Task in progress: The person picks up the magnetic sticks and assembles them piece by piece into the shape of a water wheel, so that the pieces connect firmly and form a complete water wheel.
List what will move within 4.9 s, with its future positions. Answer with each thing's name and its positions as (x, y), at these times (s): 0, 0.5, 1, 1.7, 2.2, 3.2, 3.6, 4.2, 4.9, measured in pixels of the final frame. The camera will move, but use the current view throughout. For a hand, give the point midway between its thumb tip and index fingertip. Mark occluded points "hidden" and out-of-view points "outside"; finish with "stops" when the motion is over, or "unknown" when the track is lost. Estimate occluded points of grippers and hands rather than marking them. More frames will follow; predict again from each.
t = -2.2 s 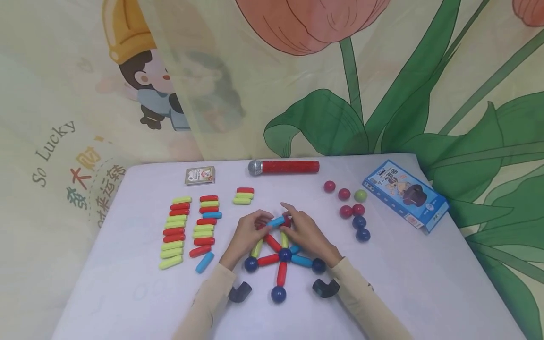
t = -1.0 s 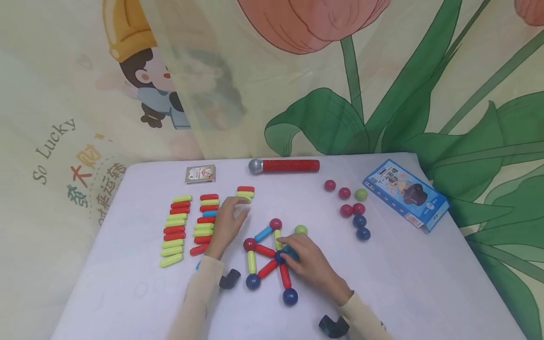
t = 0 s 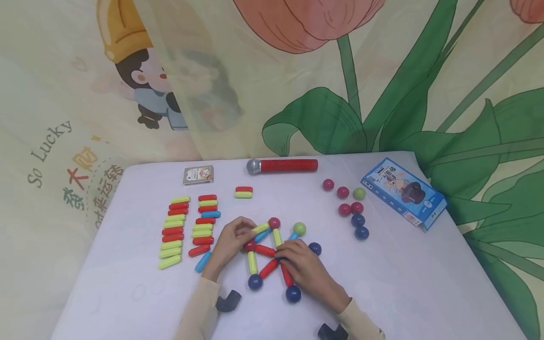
blue magnetic stick: (263, 236) (259, 249) (259, 250) (258, 250) (258, 259) (262, 269) (261, 271) (261, 273) (293, 284)
yellow-green magnetic stick: (260, 229) (257, 236) (276, 222) (275, 226) (263, 230) (255, 239) (253, 241) (251, 246) (261, 276)
yellow-green magnetic stick: (243, 195) (243, 195) (243, 195) (243, 195) (243, 195) (251, 200) (270, 216) (269, 221) (254, 245)
left hand: (255, 230) (254, 238) (271, 222) (266, 224) (253, 230) (251, 201) (268, 217) (268, 222) (246, 213)
right hand: (277, 261) (283, 253) (286, 219) (285, 227) (287, 250) (285, 245) (283, 246) (285, 246) (287, 254)

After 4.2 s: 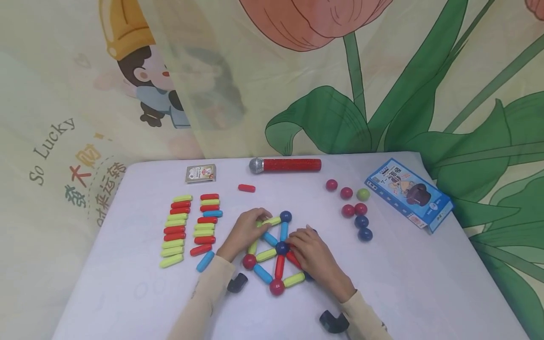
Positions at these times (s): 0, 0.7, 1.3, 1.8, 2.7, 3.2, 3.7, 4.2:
blue magnetic stick: (263, 274) (295, 285) (295, 285) (295, 285) (295, 285) (298, 283) (302, 268) (301, 269)
yellow-green magnetic stick: (253, 246) (263, 277) (263, 277) (263, 278) (264, 277) (265, 280) (272, 279) (272, 279)
yellow-green magnetic stick: (271, 221) (256, 245) (257, 246) (256, 246) (257, 249) (254, 251) (251, 257) (250, 256)
red magnetic stick: (246, 188) (246, 188) (255, 196) (266, 212) (277, 224) (271, 225) (257, 228) (258, 227)
left hand: (270, 223) (248, 213) (255, 198) (266, 213) (277, 225) (266, 228) (230, 234) (208, 264)
right hand: (288, 247) (289, 255) (291, 256) (291, 256) (291, 256) (291, 251) (299, 234) (302, 249)

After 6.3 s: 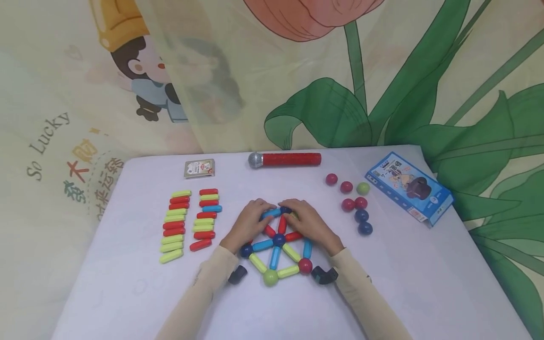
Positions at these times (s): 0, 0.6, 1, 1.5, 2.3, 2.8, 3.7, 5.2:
blue magnetic stick: (308, 248) (304, 255) (302, 259) (305, 254) stops
red magnetic stick: (201, 245) (201, 245) (201, 245) (203, 246) (281, 233) stops
dark blue magnetic ball: (365, 229) (365, 229) (365, 229) (365, 229) (365, 229) (366, 228) (287, 226) (281, 230)
right hand: (279, 212) (284, 220) (288, 221) (318, 216) (320, 218) (369, 216) (286, 228) (315, 222)

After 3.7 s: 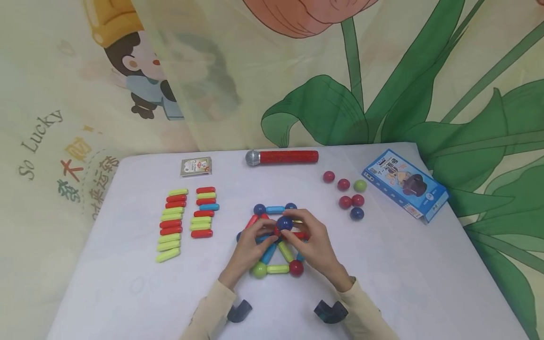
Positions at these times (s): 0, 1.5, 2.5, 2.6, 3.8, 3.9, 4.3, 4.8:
red magnetic stick: (201, 233) (201, 234) (268, 213) (284, 214) (297, 224) stops
left hand: (277, 232) (198, 232) (261, 215) (277, 216) (282, 227) (280, 225) (216, 215) (203, 227)
right hand: (284, 226) (312, 220) (292, 215) (286, 215) (302, 217) (305, 216) (328, 215) (332, 215)

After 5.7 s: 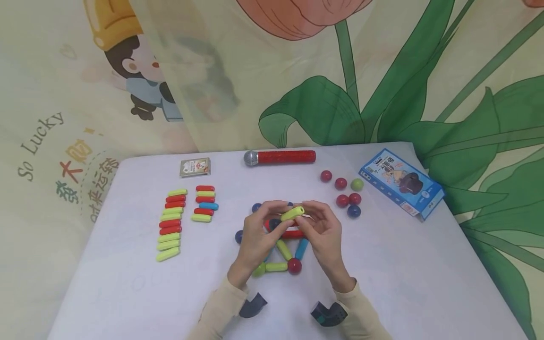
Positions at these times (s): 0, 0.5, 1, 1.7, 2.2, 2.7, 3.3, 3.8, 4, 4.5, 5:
yellow-green magnetic stick: (292, 213) (316, 225) (309, 227) stops
dark blue magnetic ball: (354, 212) (354, 212) (354, 212) (354, 211) (357, 211) (317, 218) stops
yellow-green magnetic stick: (201, 218) (201, 218) (201, 218) (201, 218) (201, 218) (201, 218) (201, 218) (202, 220) (206, 221) (234, 221) (254, 224)
left hand: (288, 215) (277, 221) (280, 223) (281, 223) (281, 223) (281, 223) (252, 212) (203, 221) (206, 223) (232, 223) (250, 224)
right hand: (300, 212) (319, 219) (310, 222) (356, 206) (359, 206) (321, 218) (322, 216) (330, 216) stops

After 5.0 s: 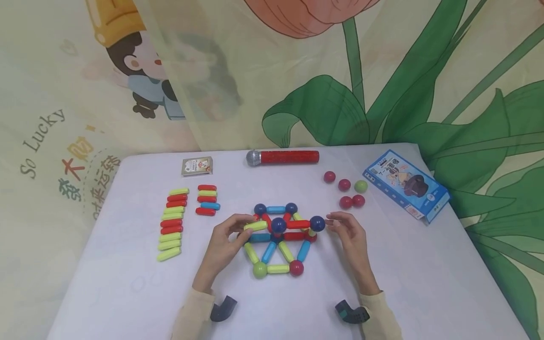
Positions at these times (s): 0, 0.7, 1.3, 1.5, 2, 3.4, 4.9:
red magnetic stick: (206, 212) (206, 212) (205, 213) (207, 211) (222, 215) (242, 231) (242, 237)
red magnetic ball: (346, 202) (346, 202) (346, 202) (346, 202) (346, 202) (251, 217) (240, 227)
left hand: (252, 226) (256, 224) (207, 212) (208, 212) (224, 216) (240, 231) (212, 209)
right hand: (331, 218) (331, 219) (329, 220) (329, 220) (329, 220) (252, 216) (339, 214)

